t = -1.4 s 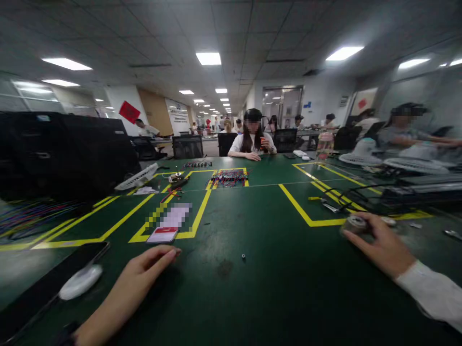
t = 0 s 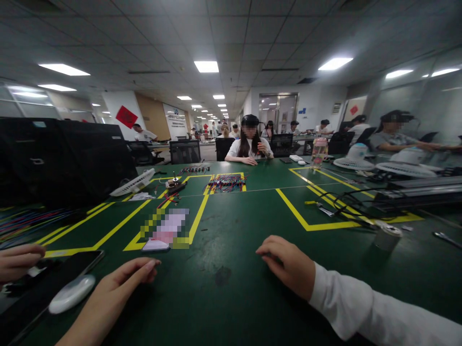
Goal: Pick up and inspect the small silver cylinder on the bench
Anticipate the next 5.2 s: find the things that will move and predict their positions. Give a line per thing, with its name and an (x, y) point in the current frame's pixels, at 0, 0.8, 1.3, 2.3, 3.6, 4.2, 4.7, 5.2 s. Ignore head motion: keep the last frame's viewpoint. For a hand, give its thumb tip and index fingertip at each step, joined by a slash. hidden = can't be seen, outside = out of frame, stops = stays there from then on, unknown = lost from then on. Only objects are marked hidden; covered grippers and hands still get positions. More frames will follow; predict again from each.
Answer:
silver metal cylinder: (387, 237) (387, 237) (387, 237) (387, 237) (311, 243) (251, 258) (252, 255) (257, 255)
left hand: (153, 262)/(157, 265) (159, 259)/(161, 262) (159, 259)/(161, 262) (158, 260)/(161, 262) (170, 257)/(172, 259) (197, 255)/(199, 256) (256, 251)/(257, 247) (244, 255)/(246, 255)
right hand: (267, 257)/(257, 255) (391, 219)/(393, 221) (391, 224)/(397, 226) (392, 226)/(395, 226) (315, 252)/(311, 235) (251, 273)/(249, 247) (251, 271)/(248, 249) (258, 267)/(254, 247)

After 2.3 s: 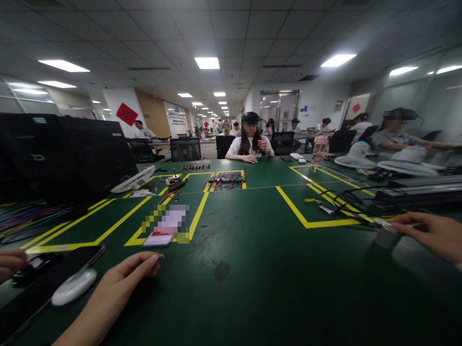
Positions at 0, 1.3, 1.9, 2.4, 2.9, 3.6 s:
silver metal cylinder: (388, 237) (310, 239) (250, 254) (250, 251) (256, 251) (336, 233)
small metal nut: hidden hidden (249, 245) hidden hidden (242, 260)
left hand: (158, 255)/(162, 258) (170, 252)/(172, 255) (197, 250)/(199, 251) (255, 247)/(256, 243) (243, 251)/(245, 251) (202, 249)/(201, 230)
right hand: (392, 224)/(395, 224) (313, 248)/(310, 232) (249, 268)/(248, 243) (249, 267)/(247, 245) (257, 263)/(253, 243) (332, 238)/(336, 224)

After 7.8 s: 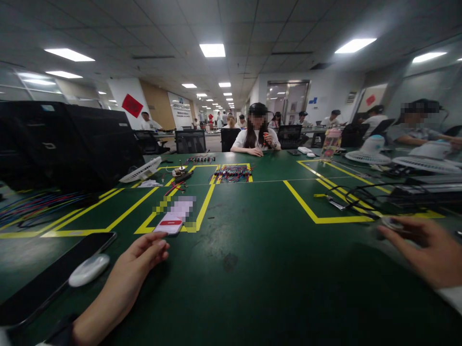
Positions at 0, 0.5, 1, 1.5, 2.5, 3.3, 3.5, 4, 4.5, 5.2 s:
silver metal cylinder: (386, 229) (269, 244) (267, 245) (266, 244) (395, 229) (405, 234) stops
small metal nut: hidden hidden (265, 236) (261, 242) (251, 254) hidden hidden hidden hidden hidden
left hand: (168, 243)/(165, 234) (165, 243)/(163, 234) (257, 244)/(257, 227) (253, 226)/(255, 227) (165, 243)/(169, 240) (156, 243)/(160, 242) (157, 244)/(160, 242) (162, 244)/(161, 241) (158, 242)/(159, 241) (157, 243)/(158, 242)
right hand: (380, 232)/(390, 222) (267, 251)/(267, 238) (264, 260)/(262, 237) (263, 259)/(262, 240) (383, 230)/(395, 220) (252, 251)/(250, 254) (317, 219)/(311, 213) (409, 222)/(413, 221) unknown

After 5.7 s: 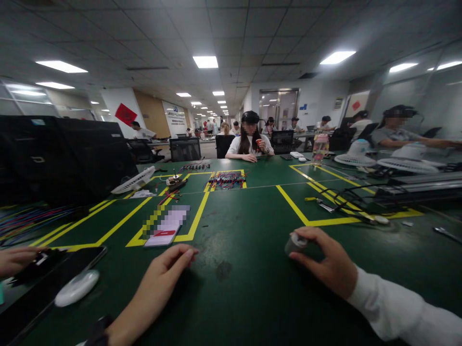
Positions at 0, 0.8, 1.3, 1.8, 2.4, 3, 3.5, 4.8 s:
silver metal cylinder: (296, 245) (255, 257) (255, 256) (303, 235) (391, 233) (387, 233) stops
left hand: (194, 251)/(197, 253) (258, 246)/(258, 250) (244, 265)/(250, 267) (219, 256)/(225, 243) (156, 252)/(159, 251) (159, 254)/(163, 253) stops
right hand: (298, 255)/(299, 235) (252, 275)/(251, 253) (257, 275)/(253, 253) (300, 244)/(299, 228) (384, 231)/(394, 226) (250, 275)/(240, 264) (326, 228)/(321, 223) (395, 224)/(397, 221)

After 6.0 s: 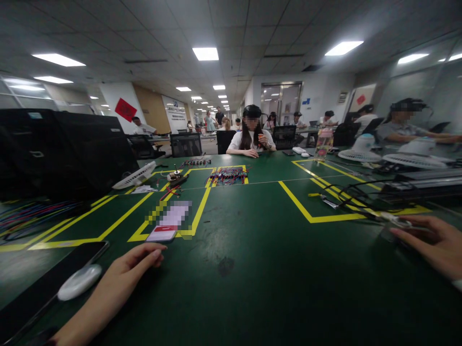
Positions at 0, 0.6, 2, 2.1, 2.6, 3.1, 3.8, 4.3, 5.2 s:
silver metal cylinder: (394, 231) (264, 256) (267, 252) (282, 238) (394, 230) stops
left hand: (161, 249)/(166, 249) (159, 249)/(164, 247) (247, 255)/(256, 247) (234, 240)/(243, 233) (162, 244)/(167, 240) (164, 244)/(171, 242) (165, 242)/(170, 238) stops
right hand: (395, 232)/(403, 223) (268, 263)/(265, 246) (267, 261)/(265, 244) (281, 243)/(280, 230) (389, 231)/(401, 221) (243, 269)/(241, 264) (406, 223)/(406, 216) (393, 221)/(395, 215) (402, 220)/(398, 218)

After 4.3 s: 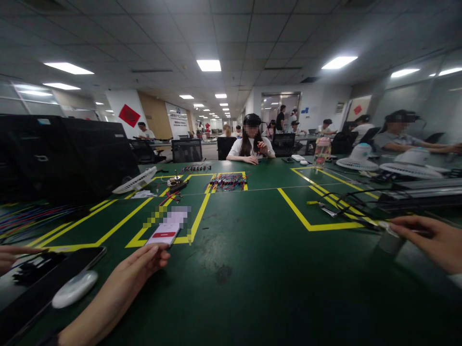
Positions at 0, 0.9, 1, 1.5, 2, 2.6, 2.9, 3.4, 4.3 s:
silver metal cylinder: (391, 240) (391, 240) (390, 240) (385, 237) (267, 264) (256, 258) (258, 257) (257, 258) (395, 239)
small metal nut: hidden hidden hidden hidden hidden (256, 251) hidden hidden (241, 266)
left hand: (162, 248)/(168, 245) (160, 249)/(166, 245) (161, 249)/(166, 246) (160, 249)/(166, 245) (163, 250)/(168, 247) (225, 258)/(230, 248) (260, 250)/(261, 250) (246, 248)/(248, 249) (195, 249)/(201, 247)
right hand: (390, 230)/(392, 224) (399, 229)/(395, 227) (398, 227)/(396, 225) (384, 232)/(390, 229) (271, 267)/(272, 255) (255, 270)/(255, 248) (256, 270)/(256, 251) (257, 271)/(256, 249) (384, 239)/(398, 230)

